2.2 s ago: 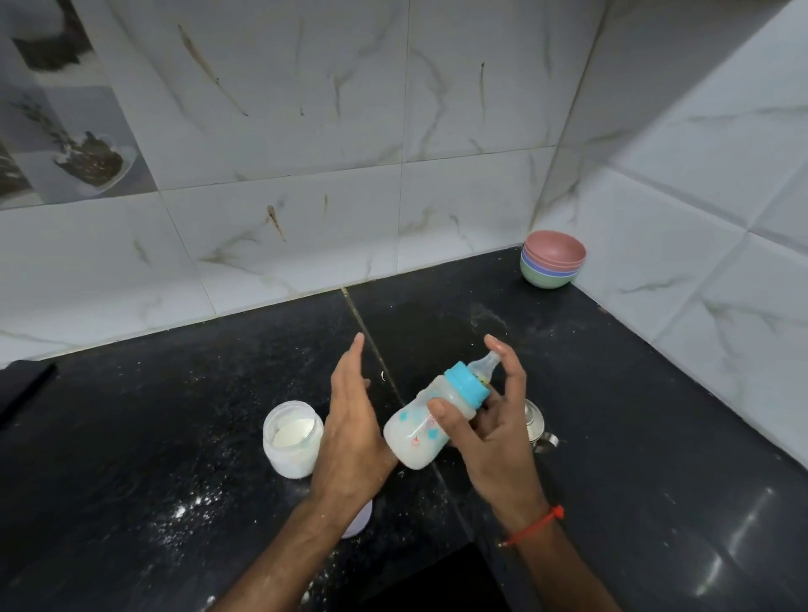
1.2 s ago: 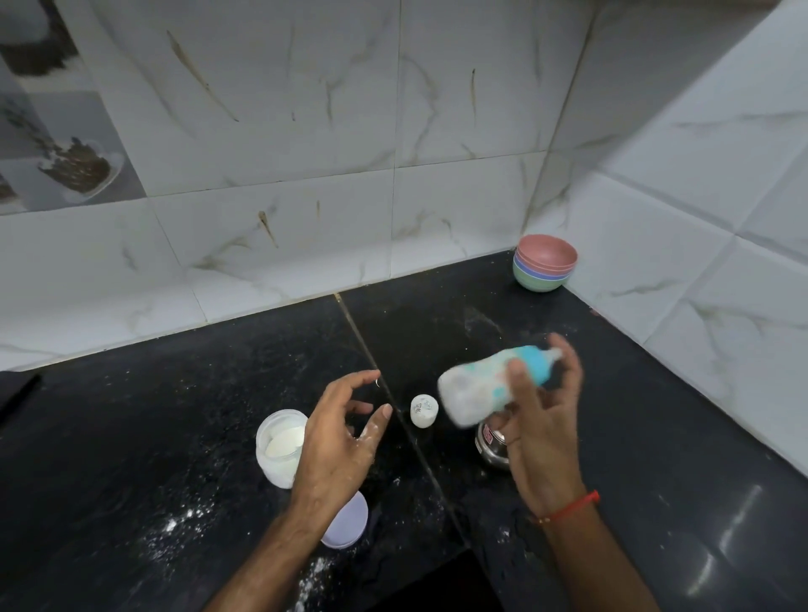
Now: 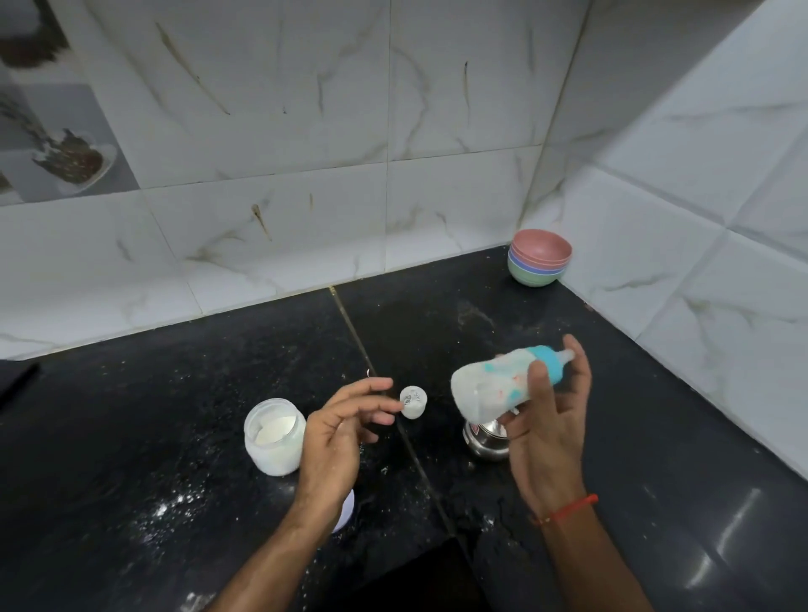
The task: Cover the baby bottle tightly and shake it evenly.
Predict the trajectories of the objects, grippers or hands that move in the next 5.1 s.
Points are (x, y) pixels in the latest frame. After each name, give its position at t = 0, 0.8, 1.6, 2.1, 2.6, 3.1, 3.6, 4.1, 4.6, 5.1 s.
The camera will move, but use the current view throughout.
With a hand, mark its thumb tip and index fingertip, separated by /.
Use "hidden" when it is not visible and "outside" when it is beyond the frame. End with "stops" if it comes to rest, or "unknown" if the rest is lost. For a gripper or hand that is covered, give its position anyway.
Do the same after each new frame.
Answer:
baby bottle with blue collar: (506, 382) (534, 378) (447, 403) (507, 374) (444, 419) (512, 380) (466, 415) (538, 371) (489, 410) (488, 396)
left hand: (351, 422)/(398, 407) (399, 393)/(375, 440) (356, 405)/(339, 414) (358, 393)/(365, 395) (358, 399)/(364, 383) (361, 391)/(360, 371) (373, 393)/(373, 373) (384, 396)/(375, 370) (371, 402)/(362, 374) (370, 405)/(368, 382)
right hand: (538, 366)/(562, 338) (566, 363)/(572, 344) (464, 379)/(514, 341) (532, 359)/(558, 345) (456, 383)/(497, 346) (536, 361)/(561, 340) (482, 390)/(517, 335) (567, 356)/(586, 340) (508, 382)/(541, 342) (516, 377)/(537, 347)

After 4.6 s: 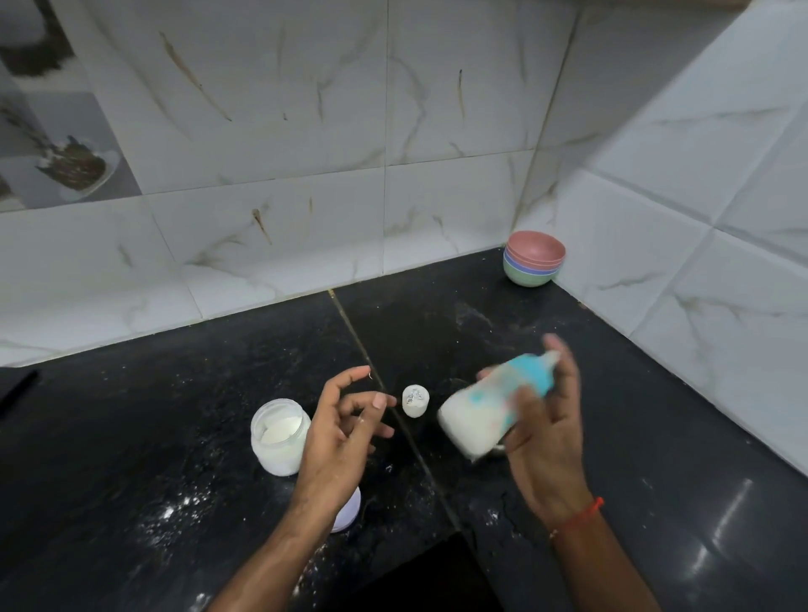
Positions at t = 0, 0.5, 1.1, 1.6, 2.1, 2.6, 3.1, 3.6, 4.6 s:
baby bottle with blue collar: (495, 403) (493, 390) (498, 388) (490, 406) (466, 406) (518, 383) (476, 419) (527, 373) (498, 384)
left hand: (379, 398)/(370, 372) (379, 402)/(376, 379) (380, 400)/(379, 379) (381, 398)/(381, 376) (384, 400)/(384, 377) (383, 394)/(381, 372) (393, 397)/(389, 375) stops
right hand: (514, 375)/(542, 337) (520, 370)/(539, 342) (525, 366)/(546, 342) (520, 375)/(535, 349) (485, 380)/(517, 340) (545, 365)/(561, 344) (485, 396)/(518, 345) (548, 368)/(561, 353) (515, 371)/(542, 340)

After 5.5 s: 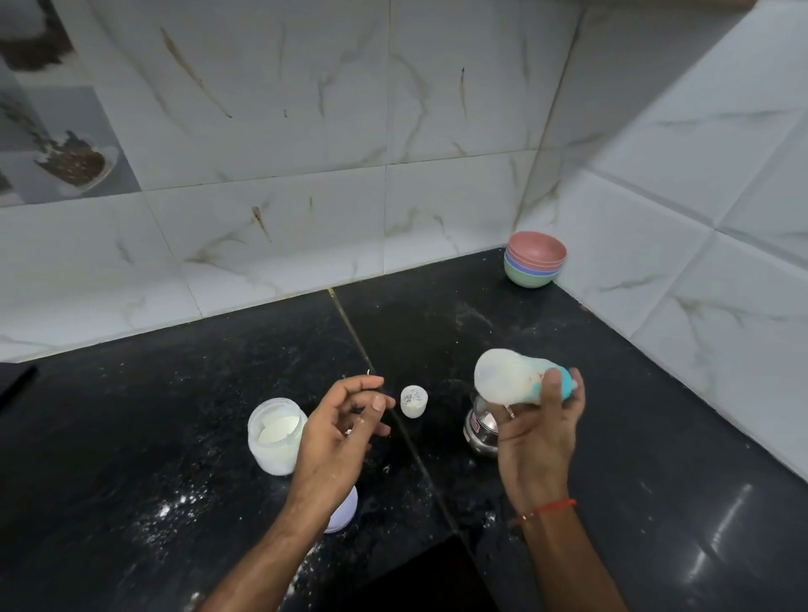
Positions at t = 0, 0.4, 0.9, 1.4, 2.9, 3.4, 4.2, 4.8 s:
baby bottle with blue collar: (521, 380) (486, 387) (463, 406) (478, 385) (521, 376) (445, 413) (513, 374) (508, 376)
right hand: (538, 373)/(554, 355) (495, 376)/(527, 346) (474, 383)/(507, 338) (492, 373)/(525, 339) (554, 364)/(564, 352) (455, 395)/(486, 340) (534, 358)/(558, 338) (532, 352)/(557, 336)

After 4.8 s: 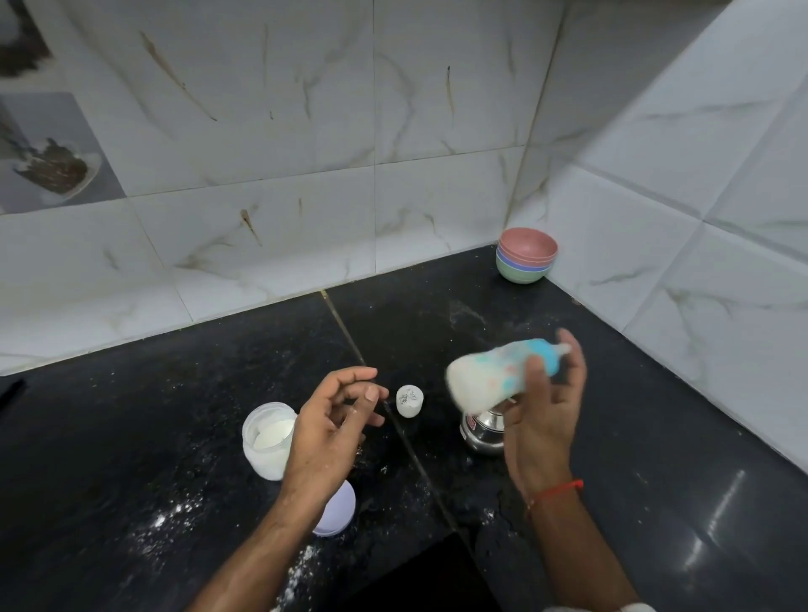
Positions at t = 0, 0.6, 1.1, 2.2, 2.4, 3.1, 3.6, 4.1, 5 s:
baby bottle with blue collar: (501, 374) (461, 403) (442, 414) (471, 382) (432, 408) (449, 415) (494, 367) (445, 348) (421, 353)
left hand: (372, 391)/(373, 376) (370, 392)/(373, 376) (372, 394)/(375, 378) (366, 393)/(367, 377) (369, 395)/(370, 378) (375, 387)/(377, 371) (371, 387)/(373, 373) (340, 386)/(341, 373) (289, 418)/(252, 378)
right hand: (525, 349)/(549, 332) (479, 374)/(506, 339) (455, 383)/(485, 343) (488, 355)/(513, 326) (438, 381)/(468, 331) (456, 389)/(481, 334) (519, 355)/(531, 346) (436, 344)/(463, 303) (399, 347)/(414, 319)

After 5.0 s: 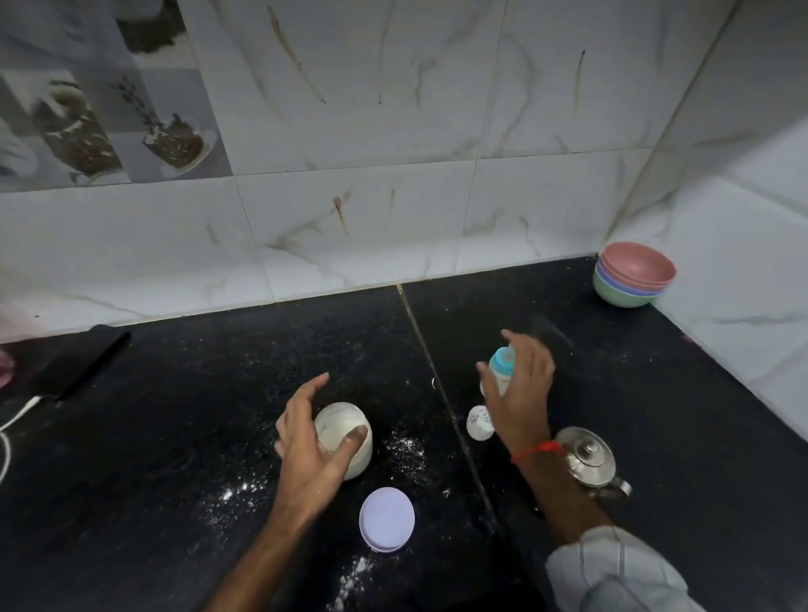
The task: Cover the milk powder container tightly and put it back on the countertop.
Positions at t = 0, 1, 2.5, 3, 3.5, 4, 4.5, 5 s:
clear milk powder jar: (342, 439) (342, 442) (426, 485) (437, 481) (434, 485) (418, 480) (417, 454) (405, 391)
round lavender lid: (386, 519) (380, 548) (450, 465) (464, 466) (459, 453) (445, 469) (435, 426) (404, 372)
left hand: (364, 430)/(330, 378) (368, 469)/(337, 412) (446, 534)/(429, 436) (460, 532)/(442, 436) (460, 531)/(449, 437) (437, 525)/(437, 431) (452, 501)/(414, 406) (429, 422)/(384, 367)
right hand: (482, 367)/(503, 338) (349, 581)/(372, 515) (429, 499)/(444, 449) (444, 481)/(466, 444) (432, 466)/(467, 440) (415, 485)/(439, 433) (413, 437)/(433, 393) (447, 422)/(456, 418)

